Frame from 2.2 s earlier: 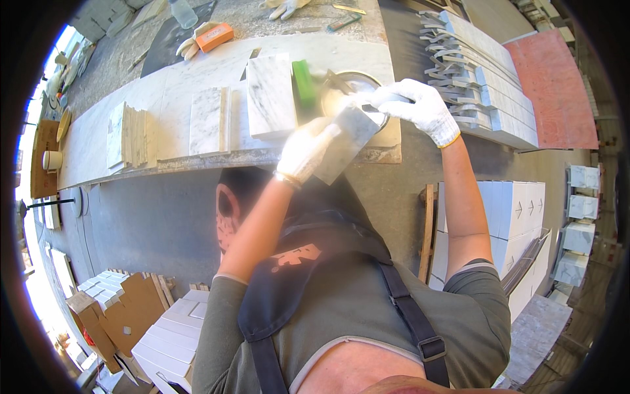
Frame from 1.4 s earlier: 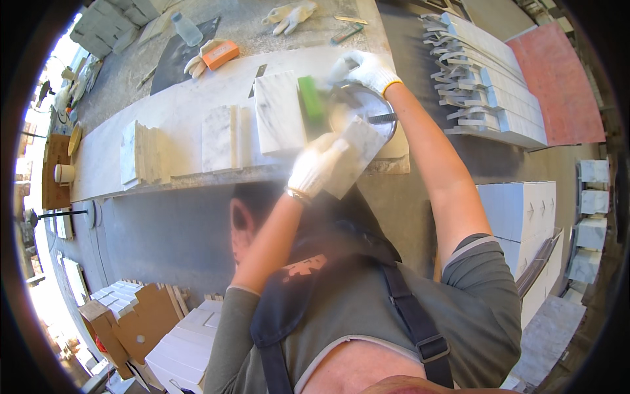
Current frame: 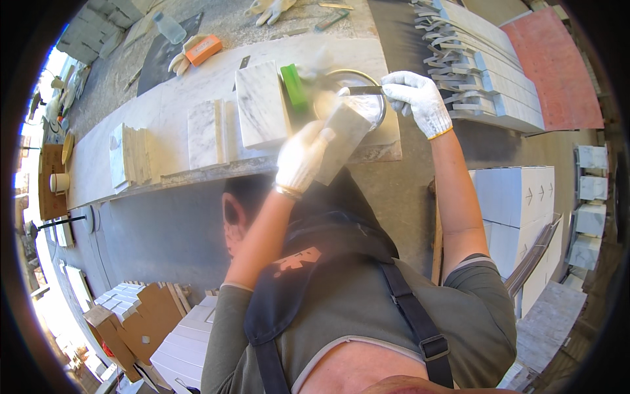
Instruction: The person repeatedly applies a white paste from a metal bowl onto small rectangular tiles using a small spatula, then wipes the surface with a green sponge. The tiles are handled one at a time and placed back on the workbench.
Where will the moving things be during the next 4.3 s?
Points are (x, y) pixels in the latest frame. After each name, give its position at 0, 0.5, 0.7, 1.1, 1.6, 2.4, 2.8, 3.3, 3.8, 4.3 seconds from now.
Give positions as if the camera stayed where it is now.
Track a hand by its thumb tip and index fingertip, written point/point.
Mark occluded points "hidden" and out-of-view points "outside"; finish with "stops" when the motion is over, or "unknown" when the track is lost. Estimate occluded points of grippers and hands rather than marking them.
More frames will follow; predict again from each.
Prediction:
rectangular marble tile: (341, 141) (341, 141) (343, 143) (341, 131) (250, 133) (271, 120) (281, 114) (286, 118) stops
flat metal spatula blade: (364, 91) (365, 89) (369, 94) (373, 105) (372, 101) (362, 103) (326, 113) (293, 121) (293, 124) (268, 142)
left hand: (329, 132)/(326, 126) (330, 132)/(327, 126) (329, 130)/(330, 127) (328, 120)/(348, 124) (262, 113)/(260, 109) (253, 116)/(233, 97) (278, 92)/(279, 69) stops
right hand: (386, 87)/(383, 84) (387, 87)/(384, 82) (390, 94)/(388, 84) (394, 106)/(394, 101) (397, 109)/(399, 102) (381, 115)/(380, 111) (355, 117)/(349, 105) (323, 121)/(315, 111) (329, 135)/(321, 120) (304, 145)/(298, 132)

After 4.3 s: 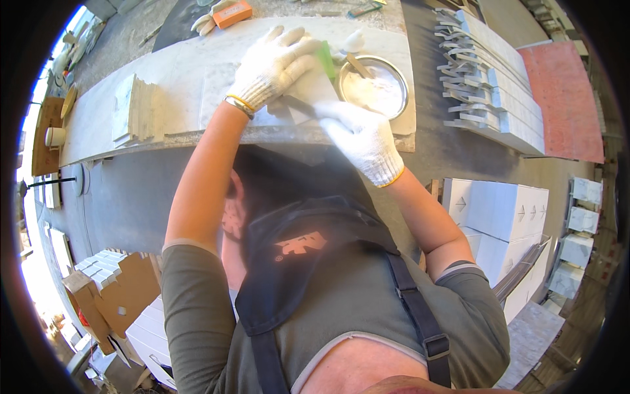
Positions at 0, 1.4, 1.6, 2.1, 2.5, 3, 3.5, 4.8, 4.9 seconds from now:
flat metal spatula blade: (300, 105) (321, 91) (320, 91) (314, 111) (438, 118) (428, 123) (419, 127) (411, 93) (400, 94)
left hand: (307, 62)/(316, 43) (307, 62)/(317, 44) (307, 62)/(317, 44) (306, 62)/(315, 44) (306, 61)/(312, 43) (301, 60)/(303, 40) (300, 59)/(303, 40) (307, 64)/(310, 52) (306, 65)/(309, 55)
right hand: (330, 118)/(326, 104) (347, 104)/(342, 95) (348, 105)/(342, 94) (346, 120)/(340, 107) (444, 138)/(451, 120) (420, 132)/(421, 113) (430, 142)/(428, 113) (424, 114)/(425, 97) (413, 110)/(415, 93)

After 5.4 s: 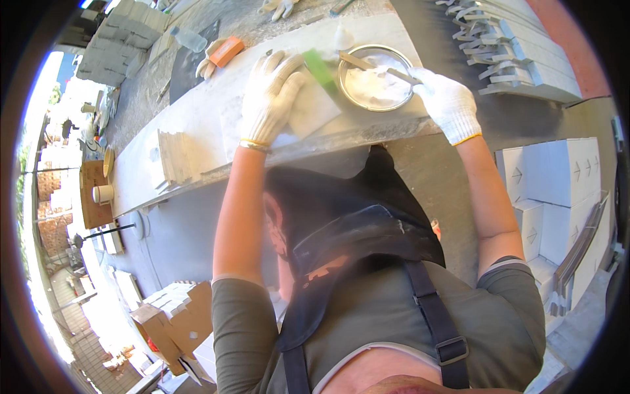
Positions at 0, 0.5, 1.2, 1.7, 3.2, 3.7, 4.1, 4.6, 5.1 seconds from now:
rectangular marble tile: (309, 107) (304, 113) (305, 114) (304, 116) (316, 110) (324, 108) (320, 110) stops
flat metal spatula blade: (404, 77) (376, 83) (324, 98) (322, 101) (366, 120) (344, 111) (347, 123) (340, 109) (322, 140)
left hand: (300, 81)/(300, 64) (303, 82)/(304, 61) (303, 81)/(303, 59) (304, 81)/(304, 59) (311, 82)/(315, 72) (313, 77)/(315, 59) (316, 79)/(319, 60) (310, 78)/(316, 62) (309, 81)/(314, 68)
right hand: (416, 88)/(415, 75) (357, 113)/(350, 106) (337, 112)/(322, 104) (337, 114)/(322, 105) (358, 123)/(358, 107) (358, 129)/(357, 116) (350, 130)/(348, 118) (358, 133)/(360, 117) (344, 141)/(346, 134)

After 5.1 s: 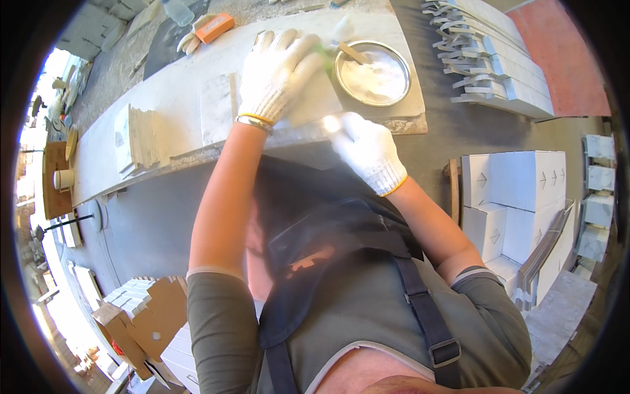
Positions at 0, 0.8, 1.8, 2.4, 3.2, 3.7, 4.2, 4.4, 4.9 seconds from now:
rectangular marble tile: (311, 98) (304, 93) (300, 91) (304, 89) (311, 89) stops
flat metal spatula blade: (313, 128) (379, 90) (393, 91) hidden hidden (400, 99) stops
green sponge block: (324, 59) (324, 59) (324, 59) (314, 41) (357, 56) (346, 92) (369, 89) (371, 82) (350, 89)
left hand: (309, 65)/(315, 53) (310, 63)/(310, 41) (309, 49)/(291, 41) (304, 58)/(297, 37) (304, 55)/(299, 37) (308, 53)/(301, 37) (305, 58)/(308, 47) stops
right hand: (336, 131)/(337, 124) (394, 115)/(388, 92) (409, 99)/(403, 92) (326, 64)/(308, 41) (388, 60)/(370, 31) (353, 91)/(348, 66) (390, 74)/(366, 59) (383, 70)/(378, 52) (349, 103)/(368, 57)

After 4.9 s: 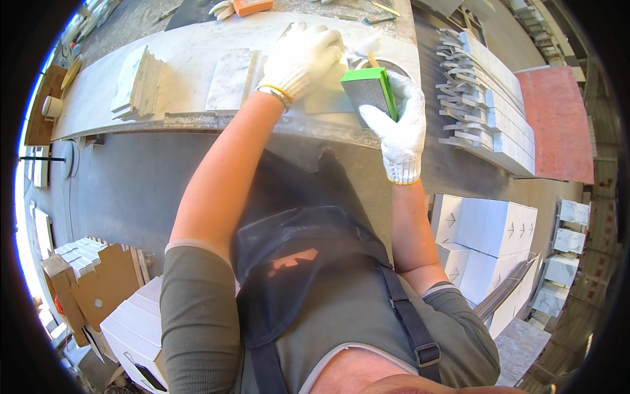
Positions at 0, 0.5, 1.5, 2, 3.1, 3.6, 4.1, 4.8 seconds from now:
green sponge block: (370, 95) (371, 98) (360, 98) (359, 106) (362, 103) (363, 122) (360, 106) (358, 114)
right hand: (362, 108)/(392, 73) (360, 107)/(389, 81) (358, 96)/(375, 75) (356, 106)/(376, 77) (365, 96)/(369, 79) (371, 120)/(375, 93) (355, 105)/(373, 78) (352, 116)/(374, 85)

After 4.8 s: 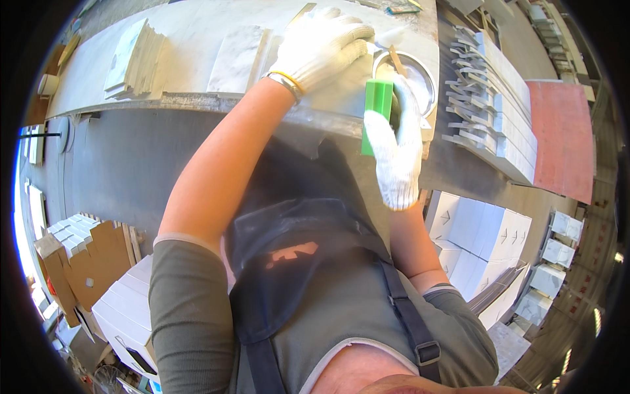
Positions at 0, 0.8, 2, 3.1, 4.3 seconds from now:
green sponge block: (377, 114) (383, 114) (382, 83) (375, 106) (414, 45)
right hand: (369, 114)/(394, 82) (381, 108)/(392, 82) (379, 78)/(392, 57) (363, 106)/(392, 77) (425, 37)/(434, 27)

